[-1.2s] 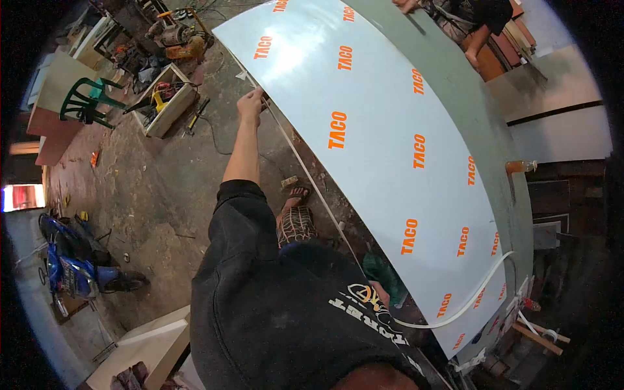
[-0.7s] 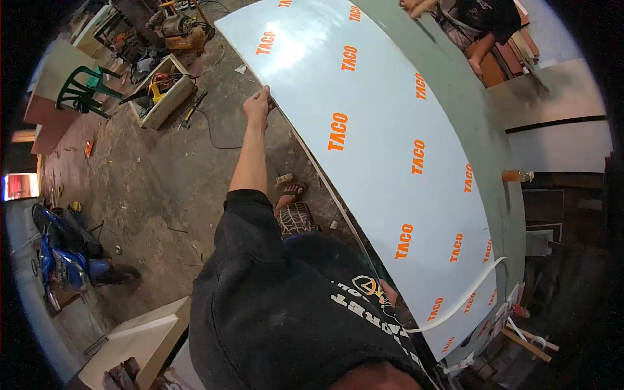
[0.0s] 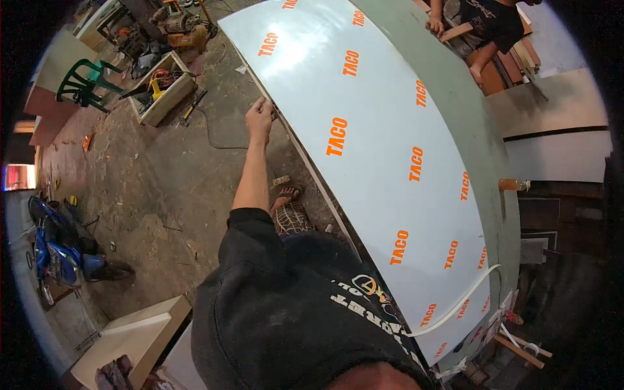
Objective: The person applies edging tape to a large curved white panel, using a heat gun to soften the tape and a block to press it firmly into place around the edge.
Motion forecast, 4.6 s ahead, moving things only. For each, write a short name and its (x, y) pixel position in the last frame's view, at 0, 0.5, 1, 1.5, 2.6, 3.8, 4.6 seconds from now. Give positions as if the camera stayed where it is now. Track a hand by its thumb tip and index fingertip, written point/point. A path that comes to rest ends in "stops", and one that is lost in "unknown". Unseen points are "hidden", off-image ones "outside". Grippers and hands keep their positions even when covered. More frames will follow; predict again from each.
long cream edging tape strip: (351, 244) (352, 245) (344, 238) (347, 242) (361, 249) (382, 285) (386, 305)
left hand: (270, 102)/(266, 99) (278, 111)/(274, 108) (285, 117)/(278, 110) (283, 118)/(274, 115) (291, 118)/(284, 118) (328, 180)/(325, 177) (349, 219)/(347, 219)
right hand: (370, 287)/(370, 281) (370, 286)/(371, 280) (371, 284)/(371, 277) (370, 284)/(370, 277) (374, 283)/(374, 278) (382, 292)/(382, 296) (384, 315)/(385, 309)

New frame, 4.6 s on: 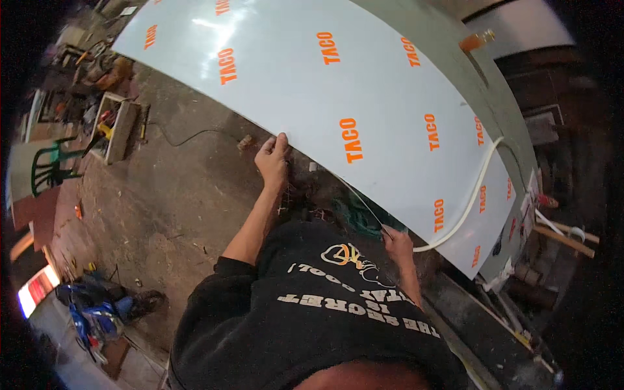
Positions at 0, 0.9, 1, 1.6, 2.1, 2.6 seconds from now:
long cream edging tape strip: (375, 218) (408, 244) (414, 250) (427, 264) (437, 268) (438, 276)
left hand: (280, 135)/(284, 138) (314, 167)/(309, 160) (317, 168)/(311, 161) (325, 181)/(315, 170) (353, 194)/(343, 183) (370, 201)/(364, 191)
right hand: (385, 232)/(384, 225) (420, 256)/(423, 251) (427, 260)/(429, 256) (442, 279)/(444, 274) (454, 285)/(457, 279) (454, 297)/(453, 294)

